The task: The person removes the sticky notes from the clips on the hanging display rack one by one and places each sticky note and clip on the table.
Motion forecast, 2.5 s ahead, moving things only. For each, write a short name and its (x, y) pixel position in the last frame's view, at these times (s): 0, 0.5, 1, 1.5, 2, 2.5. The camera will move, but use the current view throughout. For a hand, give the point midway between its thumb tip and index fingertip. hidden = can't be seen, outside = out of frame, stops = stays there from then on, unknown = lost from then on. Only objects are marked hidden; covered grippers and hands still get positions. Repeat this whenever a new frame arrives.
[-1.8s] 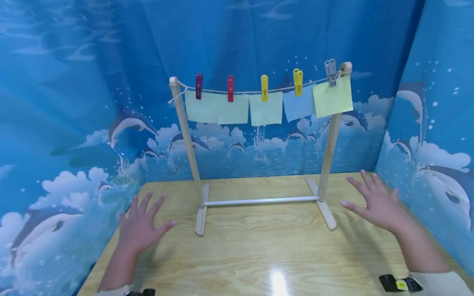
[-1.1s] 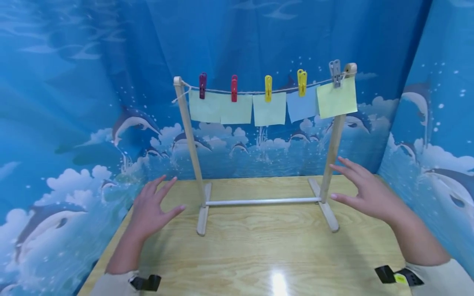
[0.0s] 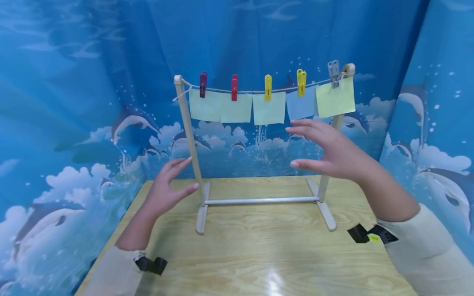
left hand: (194, 172) (202, 165) (205, 152) (210, 139) (213, 129) (212, 125)
right hand: (290, 149) (271, 127) (246, 112) (226, 94) (211, 83) (205, 76)

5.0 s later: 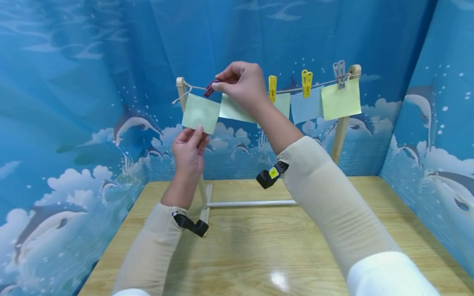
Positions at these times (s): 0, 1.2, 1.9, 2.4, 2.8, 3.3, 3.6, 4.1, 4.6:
purple clothespin: (212, 89) (224, 109) (236, 119) (245, 124) (257, 130) (276, 145) (289, 154) (315, 162) (336, 173)
pale green sticky note: (201, 114) (199, 119) (195, 125) (195, 131) (196, 137) (197, 148) (197, 155) (193, 169) (188, 180)
left hand: (198, 123) (196, 128) (191, 133) (189, 138) (188, 143) (188, 152) (188, 158) (185, 171) (180, 182)
right hand: (214, 80) (229, 104) (241, 115) (251, 120) (264, 126) (283, 142) (297, 151) (325, 161) (345, 173)

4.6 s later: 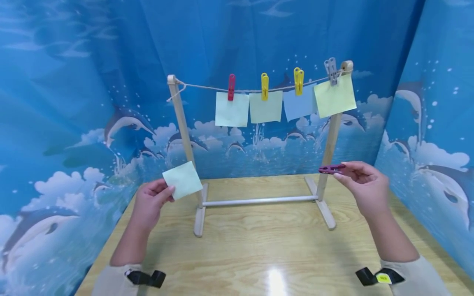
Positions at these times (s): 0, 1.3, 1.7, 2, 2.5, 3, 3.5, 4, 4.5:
purple clothespin: (330, 169) (353, 183) (354, 186) (355, 190) (351, 196) (350, 199) (348, 203) stops
pale green sticky note: (182, 180) (175, 199) (173, 202) (173, 204) (179, 206) (182, 207) (183, 210) stops
left hand: (174, 182) (162, 200) (161, 202) (161, 204) (167, 208) (170, 210) (170, 212) (169, 213) (166, 210)
right hand: (339, 169) (358, 187) (360, 189) (358, 195) (355, 200) (353, 203) (353, 207) (353, 207) (356, 202)

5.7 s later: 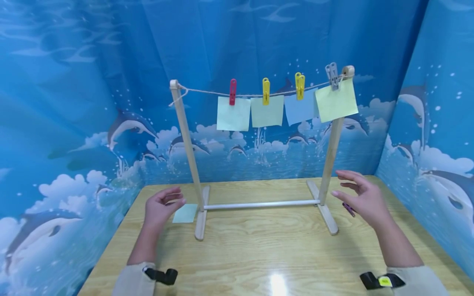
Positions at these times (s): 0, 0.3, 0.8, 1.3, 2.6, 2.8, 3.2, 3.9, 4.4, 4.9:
red clothespin: (233, 92) (233, 92) (233, 92) (233, 92) (233, 92) (233, 92) (233, 92) (234, 94) (237, 88) (247, 89)
left hand: (182, 193) (187, 187) (194, 177) (209, 162) (230, 127) (230, 124) (229, 122) (227, 121) (225, 123) (221, 126)
right hand: (334, 182) (328, 176) (309, 159) (288, 136) (238, 82) (236, 82) (232, 83) (234, 87) (240, 78) (252, 80)

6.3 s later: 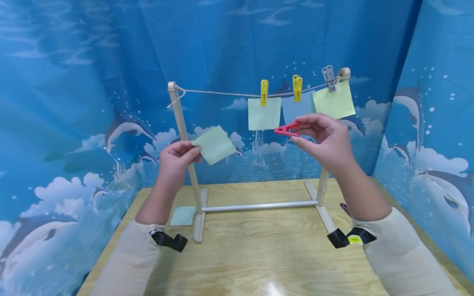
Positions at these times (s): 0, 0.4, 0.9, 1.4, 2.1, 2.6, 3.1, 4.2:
red clothespin: (287, 130) (302, 143) (318, 154) (334, 165) (347, 180) (355, 191) (359, 198) (356, 216)
pale green sticky note: (214, 145) (211, 154) (200, 170) (191, 181) (182, 194) (177, 201) (175, 211) (176, 234)
left hand: (199, 144) (196, 152) (187, 165) (177, 177) (168, 190) (163, 199) (161, 210) (163, 232)
right hand: (294, 129) (308, 141) (326, 154) (341, 165) (352, 180) (361, 192) (364, 200) (359, 221)

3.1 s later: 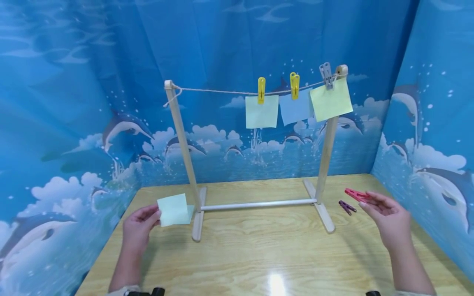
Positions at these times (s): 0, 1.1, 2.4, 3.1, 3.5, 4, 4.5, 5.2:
red clothespin: (357, 196) (354, 214) (347, 219) stops
pale green sticky note: (173, 210) (175, 233) (178, 236) (178, 236) (178, 236) hidden hidden hidden
left hand: (159, 209) (162, 231) (161, 230) (175, 209) (192, 198) (216, 182) (238, 161) (253, 134)
right hand: (362, 198) (357, 219) (353, 219) (348, 196) (338, 185) (321, 164) (304, 133) (286, 94)

